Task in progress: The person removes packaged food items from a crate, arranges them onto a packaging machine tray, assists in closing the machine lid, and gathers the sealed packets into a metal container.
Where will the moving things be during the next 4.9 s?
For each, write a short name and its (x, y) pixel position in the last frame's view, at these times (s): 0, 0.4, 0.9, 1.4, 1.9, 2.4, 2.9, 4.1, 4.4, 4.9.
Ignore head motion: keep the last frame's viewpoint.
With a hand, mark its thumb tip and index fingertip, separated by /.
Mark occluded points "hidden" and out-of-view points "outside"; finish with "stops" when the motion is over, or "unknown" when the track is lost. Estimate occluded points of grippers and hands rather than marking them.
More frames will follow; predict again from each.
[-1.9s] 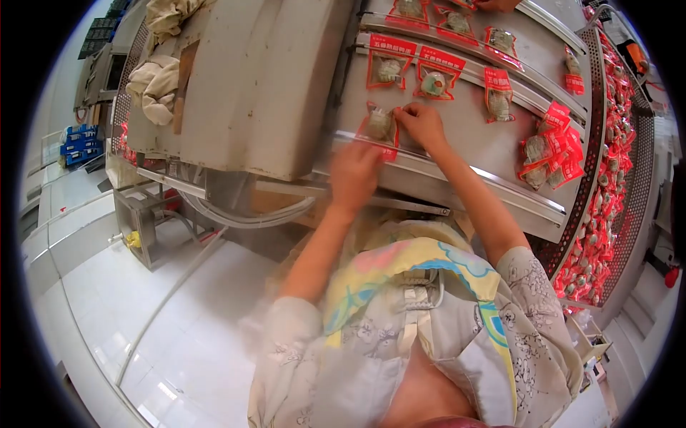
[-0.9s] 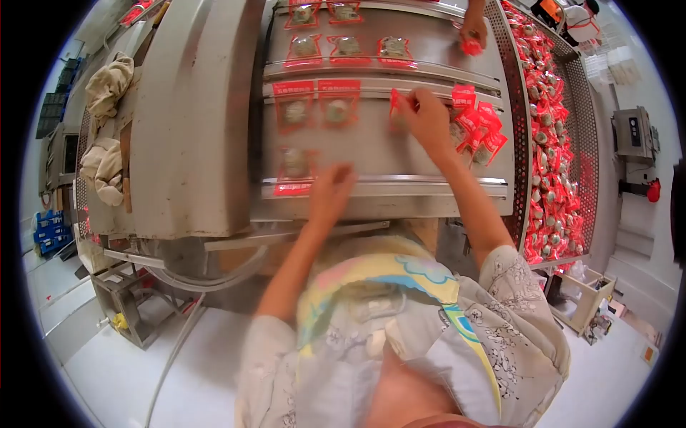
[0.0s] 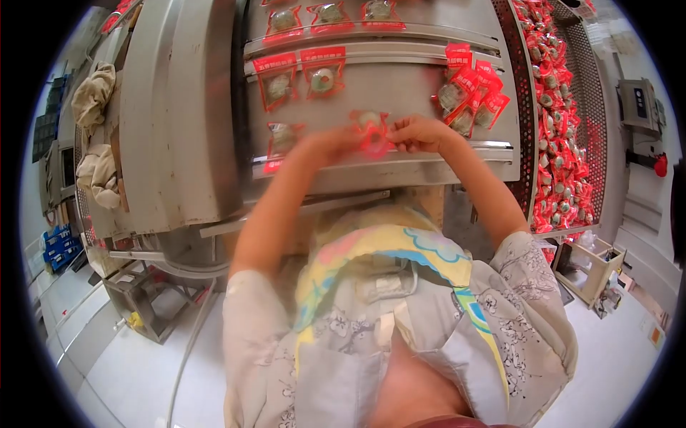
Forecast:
red egg packet: (371, 131) (343, 123) (340, 123) (337, 127) stops
red egg packet: (450, 96) (450, 96) (450, 96) (450, 96) (450, 96) (451, 96) (421, 129) (385, 119) stops
left hand: (368, 132)/(365, 132) (328, 140)/(322, 126) (316, 142)/(313, 120) (317, 136)/(307, 119) (334, 160)/(335, 151) (382, 149)/(381, 140) (409, 121)/(410, 133) (368, 137)/(366, 115) (372, 135)/(370, 113) (367, 134)/(359, 108)
right hand: (386, 136)/(392, 138) (362, 135)/(370, 135) (355, 144)/(366, 140) (351, 135)/(363, 138) (396, 117)/(404, 109) (464, 80)/(476, 76) (428, 145)/(432, 141) (400, 134)/(409, 131) stops

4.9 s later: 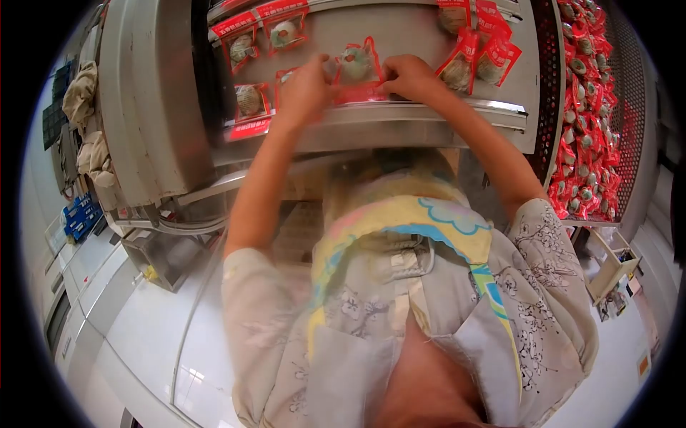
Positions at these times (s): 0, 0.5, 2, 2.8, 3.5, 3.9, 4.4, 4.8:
red egg packet: (459, 67) (459, 67) (433, 54) (355, 38) (347, 19) (342, 7) (341, 18) (341, 18)
red egg packet: (452, 16) (452, 16) (452, 16) (452, 16) (452, 16) (452, 16) (464, 8) (428, 10)
red egg packet: (491, 24) (491, 24) (491, 24) (491, 24) (491, 24) (491, 24) (492, 21) (477, 33)
left hand: (336, 88)/(327, 59) (332, 87)/(330, 64) (394, 72)/(386, 47) (331, 31)/(339, 37) (352, 32)/(320, 2) (349, 32)/(351, 5) (460, 14)/outside (424, 11)/(419, 6)
right hand: (379, 90)/(389, 81) (378, 96)/(390, 88) (438, 60)/(453, 69) (364, 18)/(373, 31) (371, 3)/(370, 8) outside (470, 17)/outside (450, 29)/(465, 18)

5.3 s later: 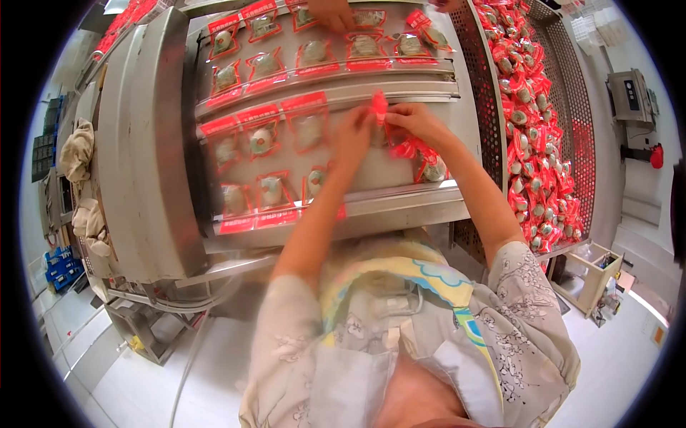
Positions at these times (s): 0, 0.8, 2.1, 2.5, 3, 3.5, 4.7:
red egg packet: (379, 118) (372, 118) (369, 105) (357, 116) stops
red egg packet: (404, 143) (404, 143) (418, 138) (424, 137) (431, 113) (410, 117) (410, 110)
red egg packet: (432, 168) (432, 168) (432, 168) (432, 168) (432, 168) (432, 168) (407, 178)
left hand: (369, 116)/(365, 111) (350, 112)/(348, 116) (376, 99)/(379, 86) (393, 128)/(396, 125) (420, 110)/(422, 111) (391, 117)/(394, 119) (390, 180)/(381, 166)
right hand: (385, 117)/(383, 119) (382, 103)/(385, 113) (427, 134)/(423, 122) (434, 148)/(433, 134) (439, 111)/(434, 115) (426, 106)/(426, 120) (419, 167)/(424, 186)

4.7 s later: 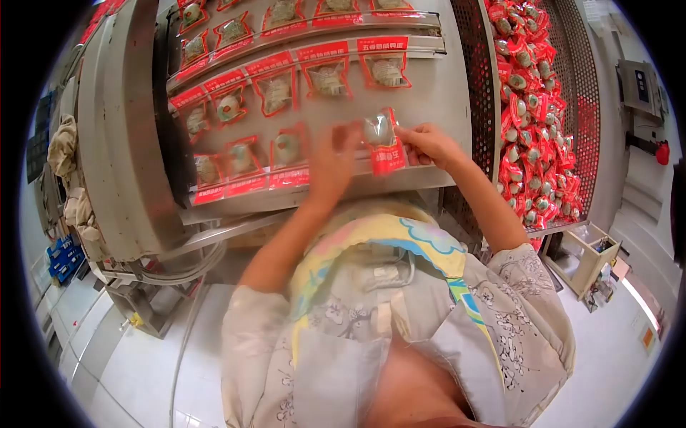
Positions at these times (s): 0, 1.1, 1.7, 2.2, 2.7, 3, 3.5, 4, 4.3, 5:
red egg packet: (383, 139) (345, 122) (352, 122) (351, 122) (348, 125) (342, 145) hidden hidden hidden (339, 139)
red egg packet: hidden hidden hidden hidden hidden hidden hidden hidden (325, 357) (436, 270)
left hand: (361, 142)/(351, 126) (323, 145)/(321, 125) (326, 151)/(320, 131) (326, 149)/(320, 130) (323, 141)/(315, 115) (330, 158)/(323, 132) (350, 165)/(369, 163) (346, 161)/(364, 154) (349, 155)/(369, 145) (344, 177)/(368, 171)
right hand: (394, 127)/(401, 148) (362, 135)/(375, 134) (365, 145)/(368, 137) (363, 147)/(367, 135) (367, 136)/(372, 130) (391, 199)/(398, 195) (353, 347)/(354, 347) (331, 357)/(328, 355) (324, 355)/(322, 356) (439, 272)/(443, 270)

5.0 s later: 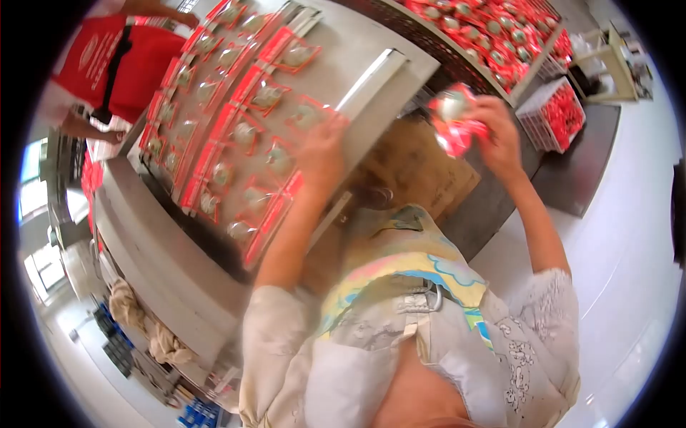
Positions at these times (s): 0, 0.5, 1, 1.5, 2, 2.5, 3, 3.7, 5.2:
red egg packet: (456, 118) (325, 85) (340, 69) (331, 71) (332, 72) (335, 73) (334, 71) (328, 77) hidden
steel machine lid: (161, 284) (161, 284) (161, 284) (161, 284) (161, 284) (161, 284) (161, 284) (161, 284) (130, 299)
left hand: (330, 138)/(342, 117) (312, 104)/(324, 107) (332, 81)/(331, 84) (328, 92)/(314, 87) (337, 95)/(314, 88) (334, 83)/(309, 72) (363, 102)/(347, 89) (358, 146)/(349, 136) outside
right hand: (471, 127)/(467, 116) (346, 79)/(336, 78) (350, 53)/(360, 61) (354, 74)/(363, 68) (359, 76)/(370, 69) (354, 71)/(364, 66) (351, 66)/(350, 54) (353, 128)/(332, 119) (240, 420)/(215, 408)

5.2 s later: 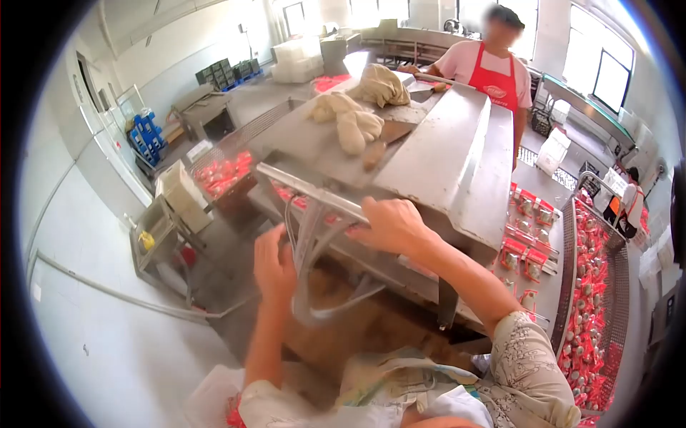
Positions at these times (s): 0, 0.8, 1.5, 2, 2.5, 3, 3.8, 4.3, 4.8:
steel machine lid: (397, 150) (489, 229) (477, 236) (464, 208) (464, 208) (464, 208) (464, 208) hidden hidden
bunch of sealed red packets: hidden (294, 192) (294, 192) (294, 192) (291, 188) (307, 192) (207, 164) hidden hidden
bunch of sealed red packets: hidden (346, 219) (346, 219) (346, 219) (331, 208) (332, 214) (219, 167) hidden hidden
left hand: (285, 244)/(281, 226) (441, 300)/(440, 297) (434, 315)/(448, 289) (290, 207)/(284, 193) (298, 190)/(296, 177) (305, 181)/(311, 189) (207, 163)/(204, 163) (200, 166)/(200, 168) (201, 170)/(199, 163)
right hand: (355, 236)/(375, 217) (509, 340)/(520, 332) (504, 347)/(511, 337) (331, 236)/(344, 215) (323, 199)/(340, 190) (319, 195)/(326, 200) (210, 165)/(215, 159) (196, 173)/(196, 169) (206, 156)/(206, 157)

